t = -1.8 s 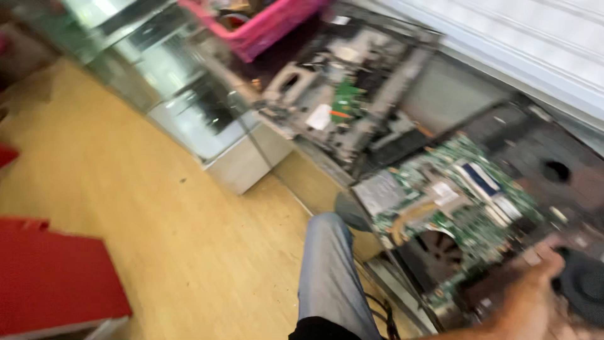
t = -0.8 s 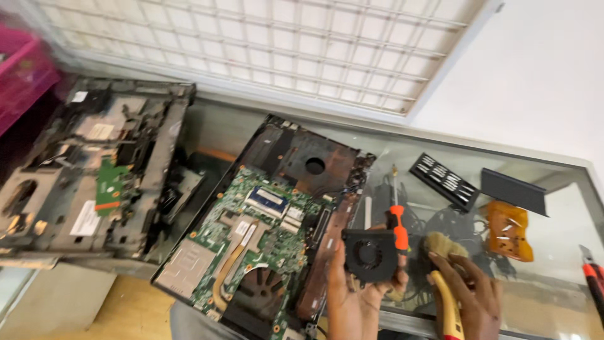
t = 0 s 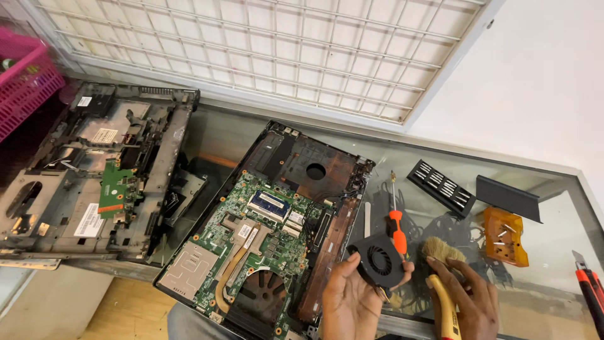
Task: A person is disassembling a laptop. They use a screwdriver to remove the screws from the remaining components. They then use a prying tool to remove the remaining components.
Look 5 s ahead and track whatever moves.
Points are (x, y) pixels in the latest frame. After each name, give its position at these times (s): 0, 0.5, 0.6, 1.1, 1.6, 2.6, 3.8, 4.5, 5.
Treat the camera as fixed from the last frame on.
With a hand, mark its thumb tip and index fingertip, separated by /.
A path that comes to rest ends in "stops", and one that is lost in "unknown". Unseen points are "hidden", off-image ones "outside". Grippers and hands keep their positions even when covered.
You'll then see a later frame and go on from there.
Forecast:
black laptop cooling fan: (378, 261) (392, 266) (395, 268) hidden hidden (396, 284) (386, 316) (380, 316) (372, 315)
paintbrush with red-tipped wooden handle: (444, 297) (444, 300) (444, 301) (435, 288) (439, 285) outside outside outside outside
left hand: (352, 260)/(383, 246) (364, 259)/(409, 254) (368, 261)/(412, 256) unknown
right hand: (435, 291)/(431, 265) (430, 291)/(434, 264) (433, 292)/(434, 265) (419, 293)/(424, 263) (433, 286)/(432, 264) outside/(499, 312) outside/(440, 315) (480, 335)/(475, 299) outside/(417, 322)

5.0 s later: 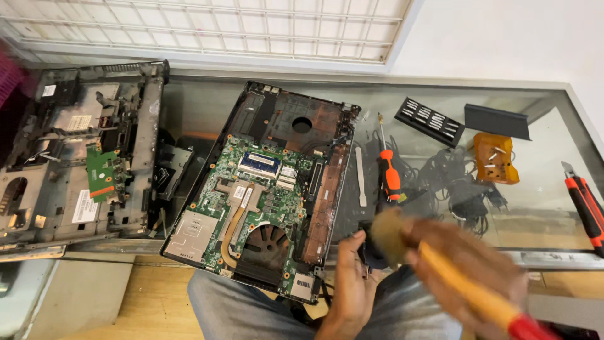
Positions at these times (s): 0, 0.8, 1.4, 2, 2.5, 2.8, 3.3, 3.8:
black laptop cooling fan: (374, 246) (376, 241) (449, 209) (450, 201) (428, 207) (404, 213) stops
paintbrush with red-tipped wooden handle: (453, 279) (521, 242) (498, 219) (478, 196) (418, 237) (281, 244) (279, 230) (274, 229)
left hand: (358, 237)/(382, 228) (349, 235)/(390, 211) (393, 257)/(415, 258) (268, 288)/(222, 265) (270, 284)/(229, 264) (279, 286)/(212, 268) stops
right hand: (416, 265)/(414, 239) (490, 229)/(487, 209) (468, 217)/(476, 246) (460, 202)/(469, 218) (422, 249)/(377, 219) (248, 275)/(227, 238) (248, 238)/(250, 234) (242, 234)/(243, 233)

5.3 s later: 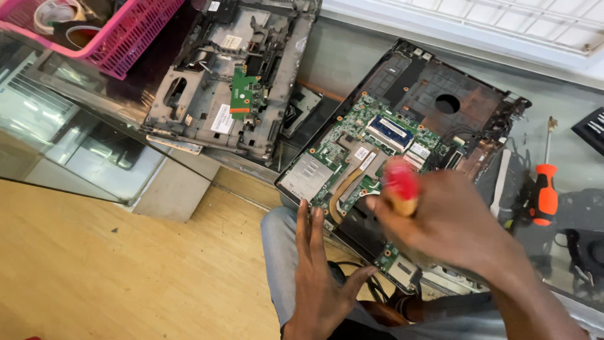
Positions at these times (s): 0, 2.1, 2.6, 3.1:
paintbrush with red-tipped wooden handle: (401, 196) hidden hidden (546, 309)
left hand: (377, 268)/(318, 213) (323, 238)/(317, 217) (321, 255)/(321, 236) (347, 249)/(325, 225)

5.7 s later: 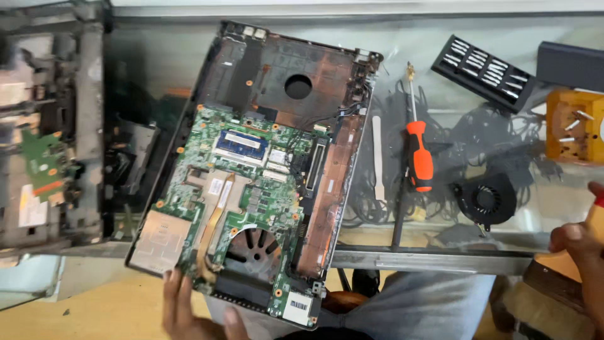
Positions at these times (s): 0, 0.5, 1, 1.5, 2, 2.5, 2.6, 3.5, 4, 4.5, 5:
left hand: (225, 307)/(184, 289) (266, 283)/(251, 258) (282, 261)/(282, 240) (286, 257)/(282, 241) (291, 254)/(282, 241) (287, 248)/(282, 243) (280, 249)/(281, 238) (255, 267)/(289, 262) (250, 263)/(291, 254) (255, 264)/(292, 258) (266, 267)/(292, 253)

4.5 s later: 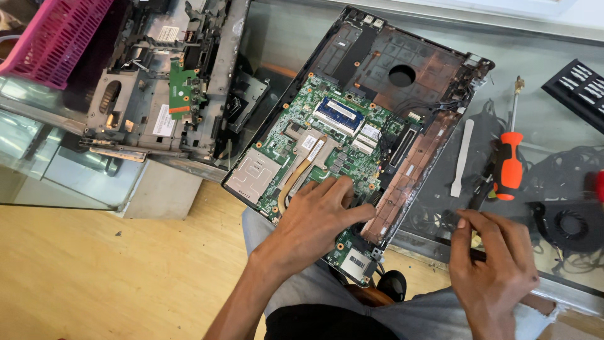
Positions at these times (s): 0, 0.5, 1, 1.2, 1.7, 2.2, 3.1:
left hand: (328, 218)/(366, 220) (338, 222)/(367, 215) (346, 226)/(363, 217) (343, 225)/(360, 219) (325, 235)/(362, 232) (331, 232)/(361, 223) (342, 228)/(367, 227)
right hand: (472, 220)/(463, 218) (380, 259)/(382, 250) (367, 249)/(369, 246) stops

